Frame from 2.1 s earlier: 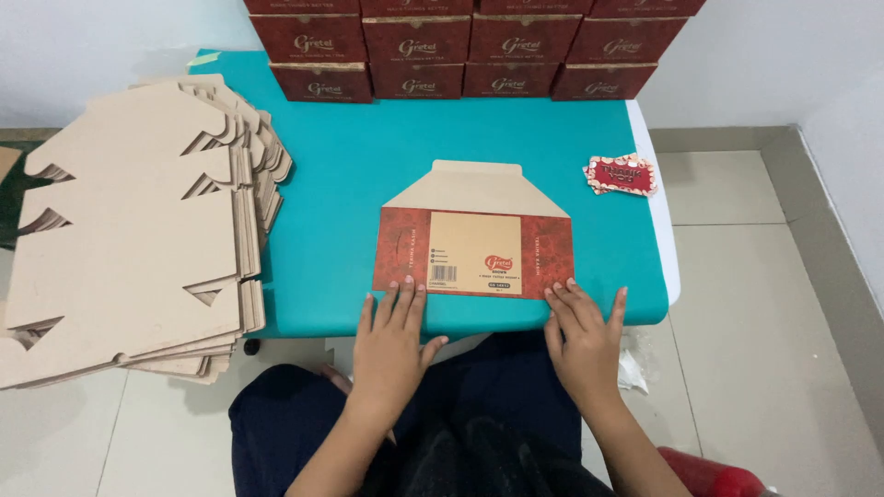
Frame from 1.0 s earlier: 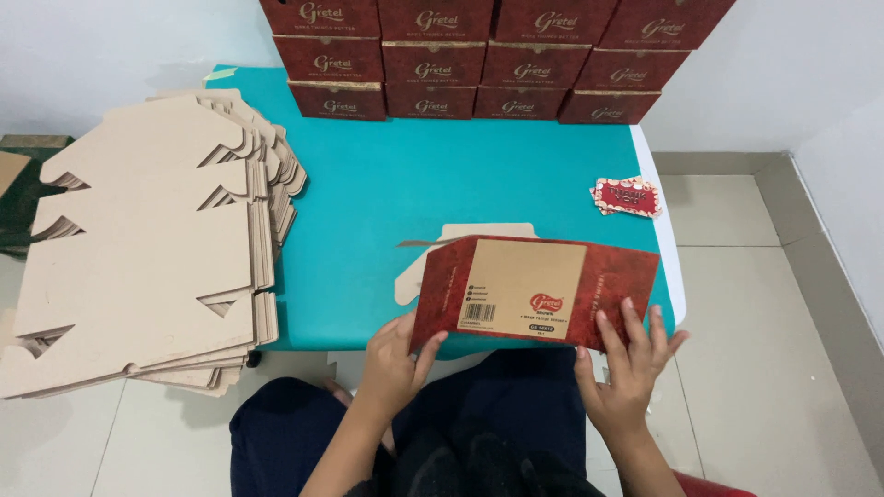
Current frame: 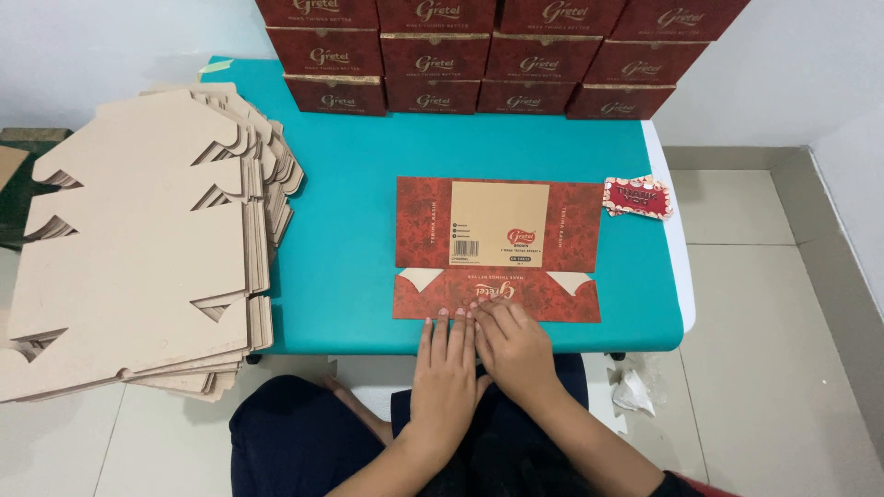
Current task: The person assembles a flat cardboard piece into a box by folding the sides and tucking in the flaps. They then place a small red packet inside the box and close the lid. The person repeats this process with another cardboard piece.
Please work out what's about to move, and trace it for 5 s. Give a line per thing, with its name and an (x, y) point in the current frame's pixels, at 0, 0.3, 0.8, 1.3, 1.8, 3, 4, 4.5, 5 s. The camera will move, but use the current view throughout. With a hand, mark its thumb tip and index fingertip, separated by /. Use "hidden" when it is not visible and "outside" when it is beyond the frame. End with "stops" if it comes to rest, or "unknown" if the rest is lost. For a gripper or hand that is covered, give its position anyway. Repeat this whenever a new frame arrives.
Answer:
red and tan cardboard box blank: (497, 251) (496, 251) (497, 251) (498, 250) (610, 156) (465, 250) (467, 250) (469, 249) (468, 242)
left hand: (493, 377)/(472, 316) (498, 378)/(470, 313) (480, 353)/(476, 318) (475, 380)/(471, 322) (426, 352)/(422, 316) (361, 281)/(350, 280) (359, 308)/(358, 281) (365, 306)/(359, 282) (387, 298)/(355, 286)
right hand: (475, 323)/(472, 305) (559, 320)/(551, 317) (486, 334)/(481, 327) (602, 259)/(626, 223) (628, 260)/(630, 245) (392, 313)/(388, 288) (415, 340)/(408, 308) (434, 342)/(414, 323) (448, 276)/(441, 257)

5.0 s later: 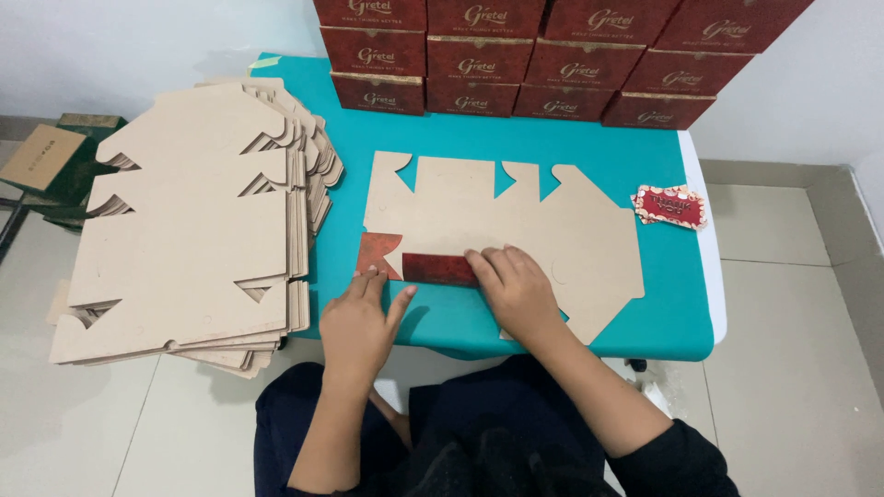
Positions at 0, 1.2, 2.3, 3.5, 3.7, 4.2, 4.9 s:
left hand: (416, 290)/(385, 277) (441, 309)/(414, 272) (523, 362)/(500, 278) (515, 361)/(499, 285) stops
right hand: (476, 272)/(470, 253) (476, 319)/(471, 297) (537, 301)/(536, 285) (515, 312)/(520, 287) (517, 313)/(521, 289) (572, 343)/(565, 316) (538, 300)/(540, 294)

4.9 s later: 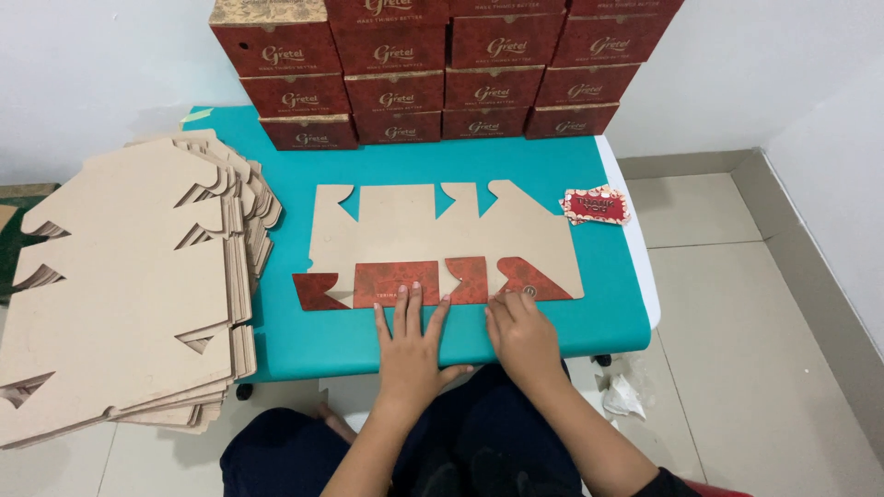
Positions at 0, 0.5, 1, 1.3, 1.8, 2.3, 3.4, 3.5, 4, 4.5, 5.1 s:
red and tan cardboard box blank: (442, 246) (440, 247) (430, 254) (428, 253) (432, 254) (431, 262) (436, 310) (429, 308) (431, 290) (416, 276) (428, 275)
left hand: (472, 373)/(447, 300) (472, 372)/(445, 300) (462, 374)/(442, 311) (463, 371)/(442, 309) (462, 372)/(443, 309) (489, 422)/(481, 380) (377, 393)/(369, 343) (351, 380)/(356, 339) (251, 348)/(280, 304) (306, 327)/(265, 301) (331, 337)/(310, 305)
right hand: (486, 310)/(488, 303) (566, 291)/(582, 271) (560, 295)/(556, 266) (538, 273)/(547, 244) (542, 264)/(545, 235) (557, 244)/(547, 228) (528, 368)/(513, 349) (519, 411)/(479, 349) (417, 357)/(410, 352) (335, 314)/(367, 312) (336, 323)/(321, 302)

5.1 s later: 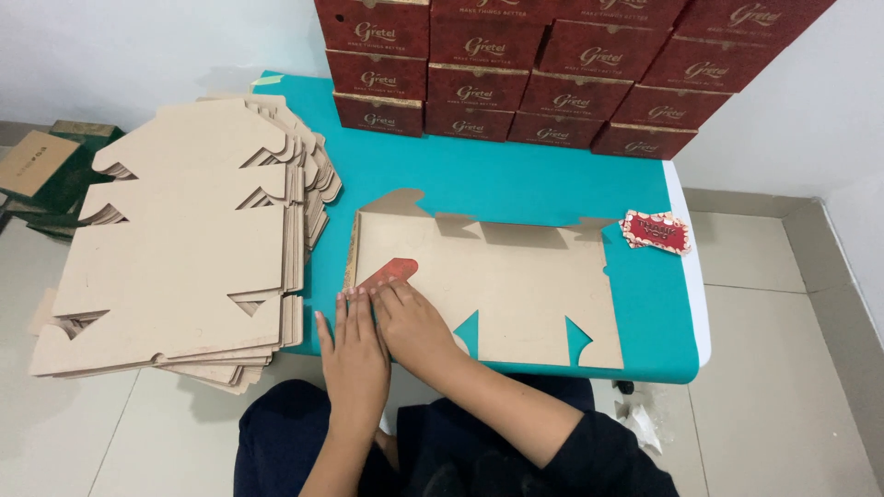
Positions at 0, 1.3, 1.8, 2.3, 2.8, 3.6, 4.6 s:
left hand: (377, 326)/(362, 292) (407, 327)/(400, 293) (425, 341)/(427, 298) (435, 342)/(437, 303) (448, 340)/(437, 300) (451, 339)/(454, 297) (474, 336)/(464, 302)
right hand: (382, 313)/(371, 290) (437, 350)/(423, 330) (449, 295)/(446, 280) (454, 326)/(446, 302) (452, 335)/(452, 307) (486, 375)/(480, 330) (525, 304)/(534, 277)

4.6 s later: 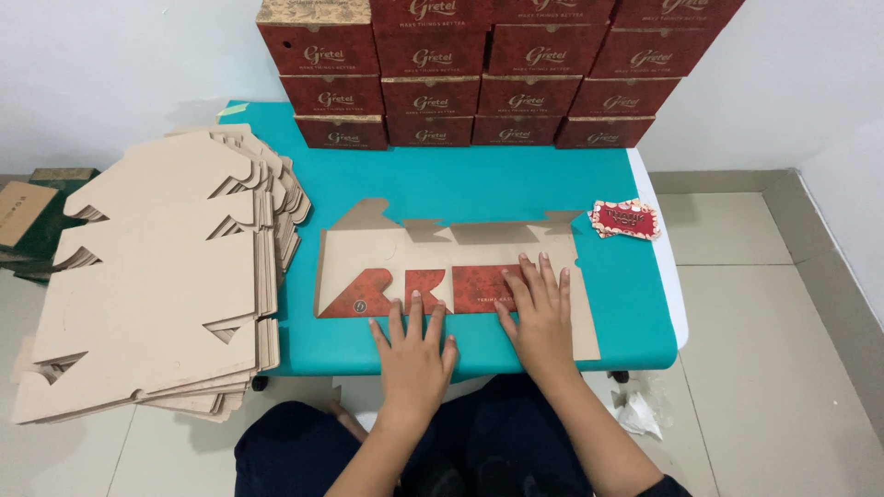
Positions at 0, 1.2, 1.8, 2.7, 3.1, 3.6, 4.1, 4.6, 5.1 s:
red and tan cardboard box blank: (450, 271) (451, 270) (446, 270) (448, 268) (448, 268) (448, 267) (448, 263) (433, 198) (443, 185)
left hand: (452, 338)/(439, 305) (477, 347)/(457, 300) (553, 362)/(541, 309) (554, 373)/(544, 306) (556, 375)/(543, 309) (557, 375)/(545, 310) (457, 297)/(467, 268) (470, 227)/(471, 213) (473, 223)/(472, 213)
right hand: (498, 301)/(504, 274) (486, 328)/(478, 302) (543, 355)/(535, 315) (574, 295)/(600, 291) (585, 308)/(587, 270) (571, 298)/(585, 276) (571, 304)/(563, 310) (517, 214)/(515, 210) (508, 213)/(508, 202)

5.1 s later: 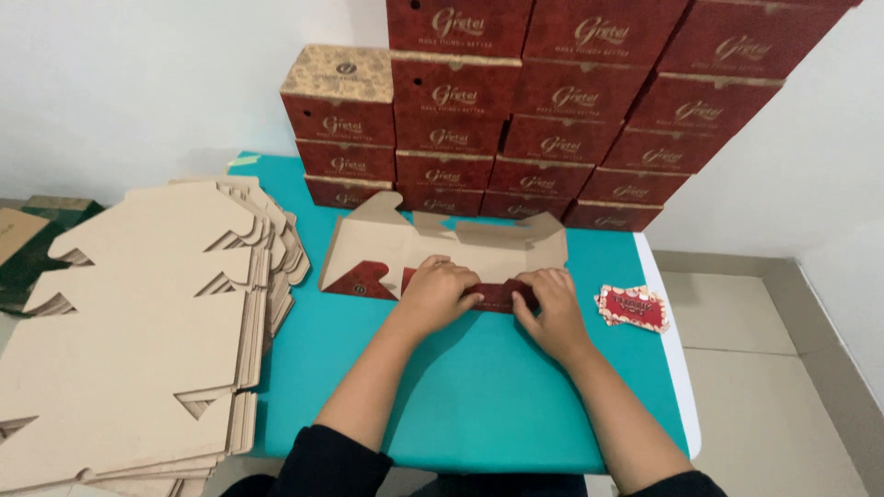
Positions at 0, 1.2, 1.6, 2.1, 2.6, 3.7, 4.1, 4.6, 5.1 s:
left hand: (477, 298)/(477, 287) (477, 295)/(478, 285) (477, 295)/(478, 283) (411, 295)/(407, 280) (466, 298)/(470, 284) (476, 302)/(476, 287) (472, 298)/(472, 286) (474, 297)/(475, 284) (469, 291)/(466, 279)
right hand: (514, 293)/(515, 281) (506, 288)/(498, 276) (517, 293)/(504, 273) (499, 295)/(503, 272) (504, 292)/(507, 282) (499, 302)/(500, 289) stops

